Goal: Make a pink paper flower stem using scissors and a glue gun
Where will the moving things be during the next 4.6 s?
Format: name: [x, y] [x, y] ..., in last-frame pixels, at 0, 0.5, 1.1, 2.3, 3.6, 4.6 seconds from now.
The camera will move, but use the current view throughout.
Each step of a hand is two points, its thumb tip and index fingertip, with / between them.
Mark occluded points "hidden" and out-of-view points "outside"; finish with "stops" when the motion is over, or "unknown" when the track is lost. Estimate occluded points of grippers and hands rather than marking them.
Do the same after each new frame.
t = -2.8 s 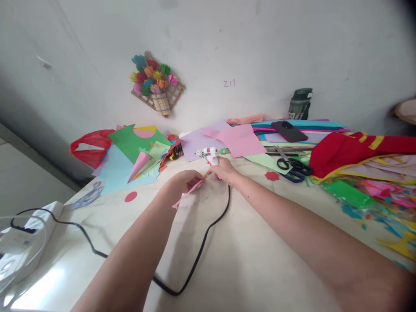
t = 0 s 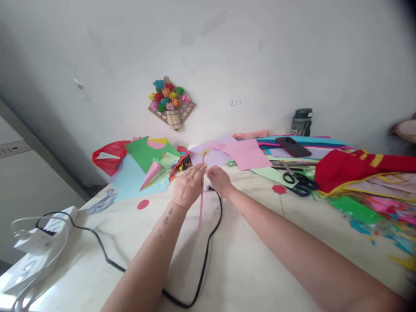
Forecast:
white hot glue gun: [206, 184] [195, 189] stops
pink paper stem with small flower: [202, 192] [245, 198] [239, 188] [239, 191] [223, 177] [227, 183]
left hand: [201, 175]/[210, 167] [233, 179]/[237, 176] [242, 180]/[245, 185] [249, 182]/[244, 188] [226, 175]/[227, 178] [229, 180]/[229, 184]
right hand: [206, 173]/[204, 178] [230, 165]/[230, 168] [237, 160]/[234, 163] [248, 155]/[245, 158] [242, 157]/[240, 146] [236, 159]/[236, 160]

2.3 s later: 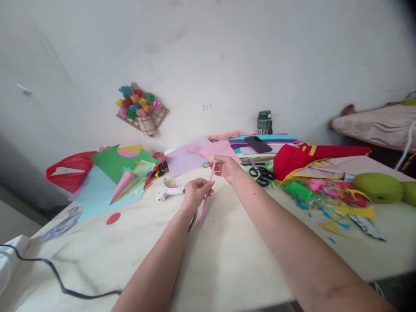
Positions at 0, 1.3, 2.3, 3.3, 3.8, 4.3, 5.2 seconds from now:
pink paper stem with small flower: [208, 191] [192, 180] [197, 184] [189, 182] [177, 181] [175, 181] [180, 183]
left hand: [215, 181]/[212, 187] [194, 178]/[197, 180] [198, 182]/[198, 185] [191, 179]/[193, 180] [177, 170]/[178, 172] [174, 170]/[174, 171] [171, 170]/[173, 172]
right hand: [214, 156]/[212, 160] [209, 159]/[207, 149] [205, 161]/[205, 162] [202, 171]/[199, 152] [199, 165]/[201, 172] [184, 180]/[185, 184] [184, 192]/[186, 192]

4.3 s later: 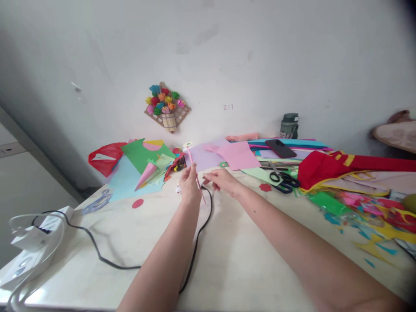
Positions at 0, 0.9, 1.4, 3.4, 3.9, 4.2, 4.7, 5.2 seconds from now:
pink paper stem with small flower: [196, 175] [201, 178] [202, 187] [202, 145] [216, 132] [190, 141] [178, 154] [168, 155]
pink paper cone with green leaves: [147, 174] [147, 174] [147, 174] hidden [183, 167] [182, 169] [180, 172] [173, 173]
right hand: [205, 175]/[204, 180] [204, 186]/[205, 188] [211, 170]/[209, 174] [204, 138]/[205, 140] [221, 124]/[221, 128] [189, 144]/[190, 146] [182, 149]/[182, 150] [197, 147]/[194, 151]

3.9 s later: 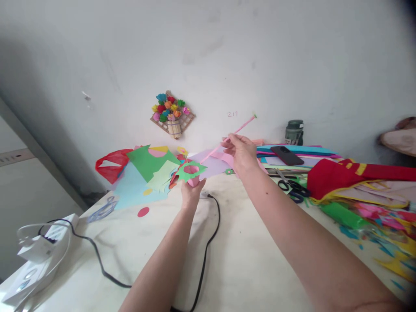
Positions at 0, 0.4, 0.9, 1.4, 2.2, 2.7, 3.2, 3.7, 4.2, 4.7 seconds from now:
pink paper stem with small flower: [226, 141] [199, 149] [187, 162] [176, 163] [151, 166] [155, 165] [164, 166] [168, 164] [169, 163] [154, 168]
pink paper cone with green leaves: [192, 176] [191, 178] [187, 180] [181, 182] [160, 181] [159, 184] [161, 183] [162, 183] [163, 184] [154, 182]
left hand: [204, 180]/[198, 179] [203, 181]/[198, 181] [202, 183]/[196, 186] [196, 182]/[193, 182] [172, 180]/[166, 180] [170, 183]/[165, 183] [173, 182]/[164, 182] [172, 184]/[171, 185] [167, 184]/[168, 186] [163, 181]/[160, 185]
right hand: [230, 133]/[231, 137] [198, 153]/[199, 155] [191, 157]/[190, 158] [206, 155]/[202, 160] [218, 172]/[217, 177] unknown

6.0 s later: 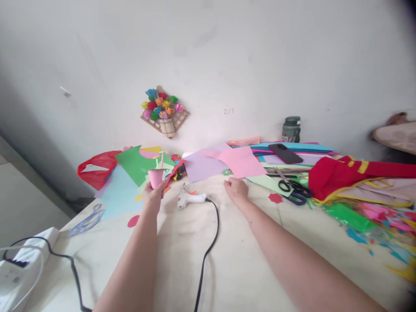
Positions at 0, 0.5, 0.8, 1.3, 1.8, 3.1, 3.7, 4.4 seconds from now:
white hot glue gun: [189, 198] [189, 198] [189, 198] [189, 198] [189, 198] [170, 213] [164, 204] [164, 204]
pink paper cone with green leaves: [156, 179] [153, 182] [152, 183] [144, 187] [146, 181] [145, 195] stops
pink paper sheet: [242, 162] [242, 162] [242, 162] [242, 162] [242, 162] [242, 162] [242, 162] [240, 153]
right hand: [227, 180]/[227, 184] [234, 175]/[232, 174] [235, 173]/[236, 176] [231, 176]/[232, 177] [230, 173]/[232, 178] [242, 174]/[240, 174] [255, 170]/[265, 164] [254, 151]/[254, 151]

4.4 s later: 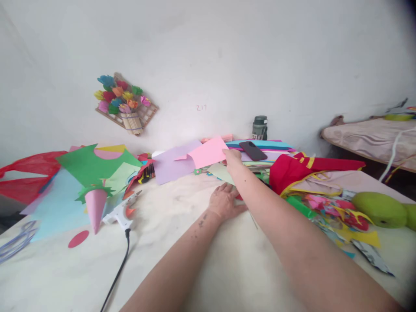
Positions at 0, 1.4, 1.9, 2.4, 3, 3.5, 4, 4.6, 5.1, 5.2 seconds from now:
pink paper sheet: [208, 153] [200, 162] stops
light green paper piece: [220, 172] [220, 172] [225, 165] [231, 155] [210, 187] [194, 197] [197, 206] [206, 199] [210, 198] [211, 198]
left hand: [248, 206]/[244, 191] [203, 181]/[197, 177] [201, 178]/[199, 173] unknown
right hand: [222, 150]/[222, 150] [217, 166]/[215, 167] [231, 177]/[231, 173] [235, 160]/[235, 162] [209, 178]/[210, 179] [199, 188]/[199, 189] [211, 193]/[210, 190] [215, 191]/[213, 187] [224, 182]/[226, 185] [232, 174]/[233, 177]

